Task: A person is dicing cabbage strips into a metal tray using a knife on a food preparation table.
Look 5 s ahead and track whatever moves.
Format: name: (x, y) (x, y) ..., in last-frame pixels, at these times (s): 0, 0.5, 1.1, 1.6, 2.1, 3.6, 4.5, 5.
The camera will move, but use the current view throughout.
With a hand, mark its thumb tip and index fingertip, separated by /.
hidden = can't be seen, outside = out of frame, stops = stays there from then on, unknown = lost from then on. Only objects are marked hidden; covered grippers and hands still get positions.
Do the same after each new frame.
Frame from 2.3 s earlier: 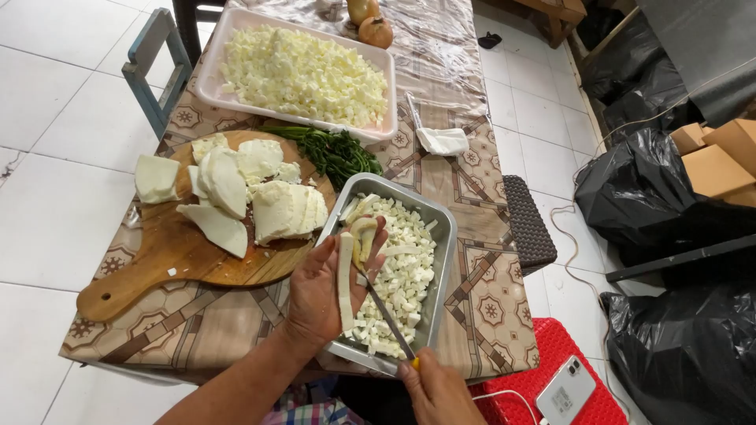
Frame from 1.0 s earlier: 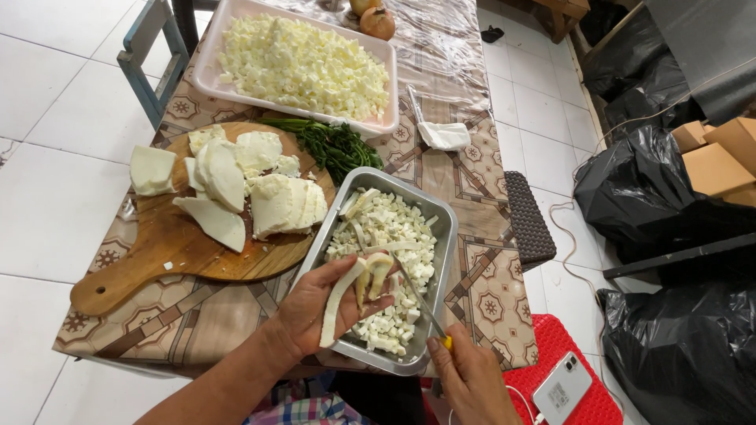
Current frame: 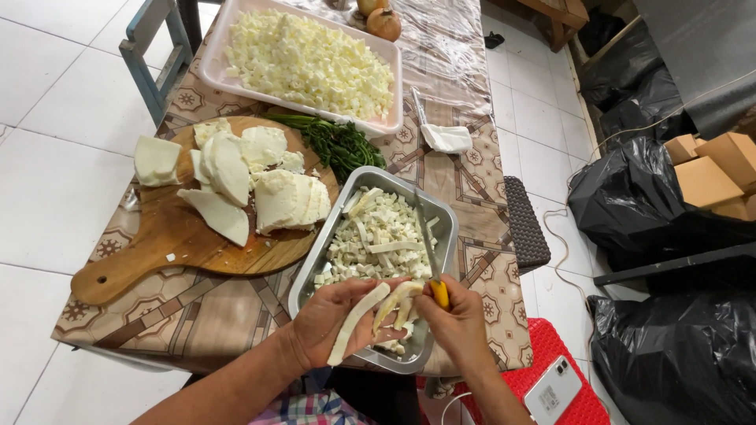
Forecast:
yellow-handled knife: (432, 262) (427, 266) (427, 266) (410, 260) (429, 251) (414, 313) (418, 320) (425, 334)
bunch of cabbage strips: (376, 311) (369, 302) (367, 303) (370, 302) (370, 300) (352, 299) (350, 301) (356, 310)
left hand: (374, 282)/(408, 280) (365, 274)/(403, 271) (379, 286)/(401, 274) (374, 276)/(407, 270) (365, 272)/(398, 267) (359, 272)/(385, 263) (364, 278)/(384, 266) (365, 294)/(385, 280)
right hand: (416, 299)/(420, 305) (428, 303)/(421, 312) (405, 304)/(416, 304) (400, 302)/(399, 309) (406, 291)/(407, 302) (416, 336)/(427, 351) (419, 338)/(429, 359) (424, 346)/(445, 362)

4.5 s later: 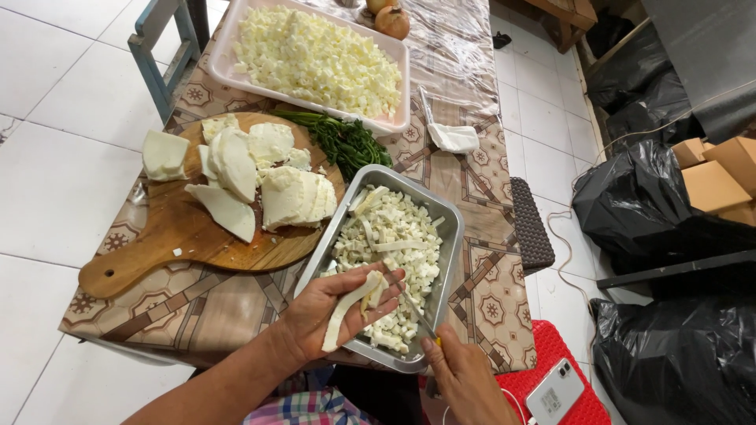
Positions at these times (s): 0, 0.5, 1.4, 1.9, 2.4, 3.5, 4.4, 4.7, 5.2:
yellow-handled knife: (422, 321) (428, 336) (414, 325) (414, 330) (411, 321) (413, 325) (407, 329) (407, 323) (409, 321)
bunch of cabbage strips: (354, 301) (360, 310) (357, 314) (356, 313) (358, 318) (356, 317) (360, 312) stops
left hand: (368, 278)/(388, 266) (369, 294)/(389, 280) (370, 302)/(390, 285) (361, 265)/(400, 284) (365, 266)/(396, 287) (357, 265)/(396, 279) (337, 248)/(401, 275) (331, 244)/(408, 272) (329, 241)/(409, 272)
right hand: (422, 340)/(432, 361) (427, 347)/(447, 364) (419, 346)/(434, 363) (419, 352)/(440, 371) (415, 342)/(421, 369) (417, 349)/(435, 372) (412, 353)/(424, 370) (410, 345)/(411, 359) (412, 341)/(415, 360)

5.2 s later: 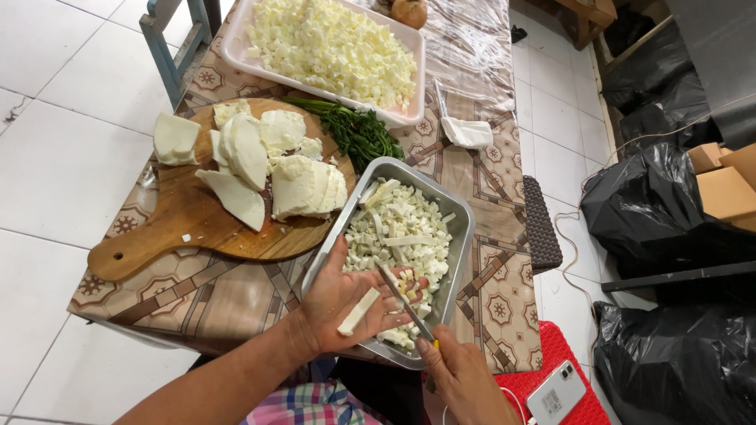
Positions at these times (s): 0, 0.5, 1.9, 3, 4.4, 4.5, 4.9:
yellow-handled knife: (416, 319) (406, 320) (417, 309) (422, 306) (445, 322) (431, 320) (455, 313)
bunch of cabbage strips: (365, 307) (375, 299) (395, 281) (403, 274) hidden hidden hidden
left hand: (339, 234)/(419, 269) (347, 230)/(416, 267) (360, 218)/(430, 251) (361, 219)/(436, 248) (385, 290)/(399, 275) (405, 301)/(425, 276) (383, 260)/(401, 240)
right hand: (419, 339)/(421, 358) (413, 344)/(428, 364) (420, 328)/(407, 334) (423, 326)/(417, 352) (441, 336)/(455, 353) (432, 340)/(443, 356) (465, 348)/(472, 365)

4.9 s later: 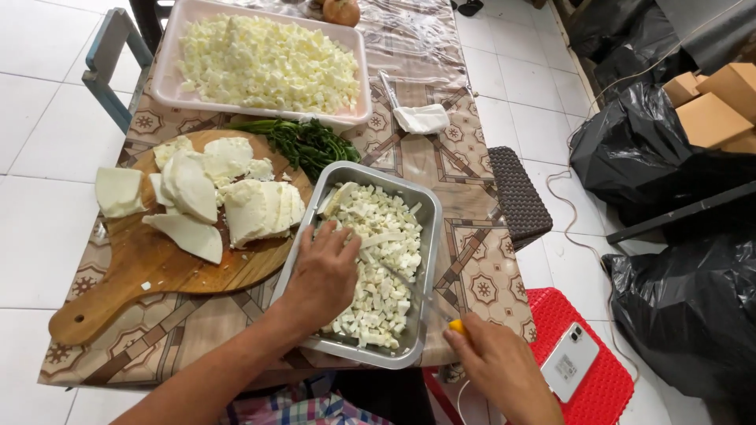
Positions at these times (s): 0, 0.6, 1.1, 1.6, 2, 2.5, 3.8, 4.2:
yellow-handled knife: (430, 302) (445, 288) (425, 294) (426, 305) (425, 311) (420, 316) (411, 312) (410, 315)
flat white cabbage strip: (378, 240) (369, 244) (359, 248) (353, 274) (356, 285) (356, 280) (347, 286) (346, 287)
left hand: (349, 264)/(363, 240) (367, 245)/(376, 259) (352, 274)/(368, 249) (354, 279)/(374, 256) (357, 296)/(371, 258) (353, 291)/(368, 262) (353, 301)/(364, 269) (348, 309)/(365, 266)
right hand: (445, 336)/(456, 351) (457, 319)/(475, 345) (436, 328)/(428, 323) (440, 338)/(454, 355) (439, 343)/(458, 359) (431, 344)/(451, 360) (420, 341)/(442, 357) (419, 340)/(438, 359)

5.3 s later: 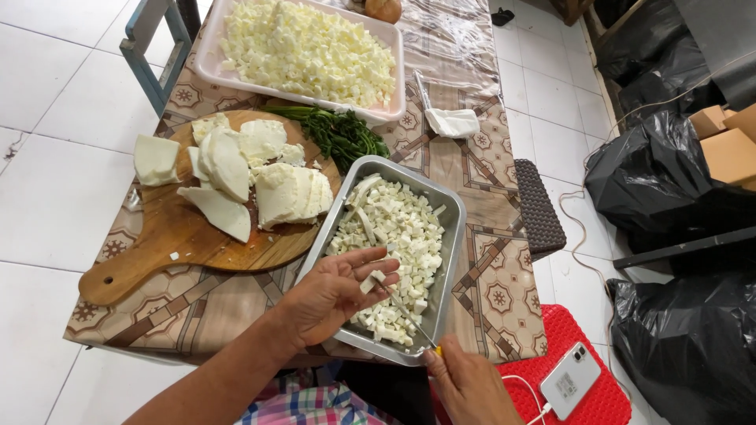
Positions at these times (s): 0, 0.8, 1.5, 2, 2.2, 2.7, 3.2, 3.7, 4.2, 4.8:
yellow-handled knife: (419, 329) (420, 329) (421, 328) (427, 335) (424, 323) (432, 333) (465, 347) (459, 342) (466, 341) (475, 339)
thin white cabbage strip: (366, 224) (366, 224) (366, 224) (366, 224) (366, 224) (366, 224) (366, 224) (366, 224) (366, 224) (383, 219)
short white cabbage strip: hidden hidden hidden hidden hidden hidden hidden hidden (393, 275) (363, 284)
left hand: (370, 300)/(386, 251) (363, 296)/(379, 247) (372, 300)/(381, 253) (374, 297)/(386, 237) (375, 297)/(384, 237) (368, 283)/(370, 233) (346, 250)/(383, 242) (373, 253)/(383, 253) (385, 285)/(386, 291) (375, 232)/(378, 237)
right hand: (424, 353)/(441, 371) (425, 354)/(442, 378) (427, 349)/(433, 331) (431, 356)/(444, 373) (429, 348)/(441, 367) (435, 354)/(446, 373) (456, 351)/(476, 372) (446, 344)/(467, 357) (456, 347)/(476, 363) (464, 346)/(480, 367)

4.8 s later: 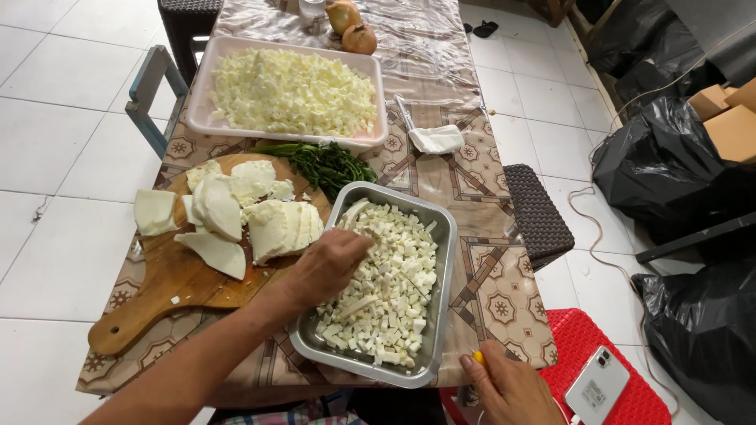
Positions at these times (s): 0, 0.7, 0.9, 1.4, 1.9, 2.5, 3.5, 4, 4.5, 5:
yellow-handled knife: (475, 351) (433, 328) (430, 331) (428, 330) (427, 332) (427, 339) (427, 339) (421, 343) (428, 333) (442, 335)
thin white cabbage strip: (367, 240) (360, 296) (359, 300) (359, 302) (360, 301) (363, 300) (361, 302) (357, 303) hidden hidden
left hand: (365, 252)/(368, 257) (370, 291)/(382, 277) (370, 293)/(383, 280) (370, 300)/(379, 281) (364, 317)/(378, 280) (369, 324)/(383, 276) (361, 321)/(380, 271) (360, 317)/(377, 268) (363, 291)/(364, 248) (340, 308)/(365, 306)
right hand: (464, 358)/(484, 379) (444, 357)/(464, 372) (442, 359)/(464, 375) (441, 357)/(457, 370) (437, 358)/(458, 377) (433, 357)/(451, 372) (434, 362)/(448, 368) (432, 368)/(451, 382) (441, 363)/(456, 382) (454, 364)/(475, 379)

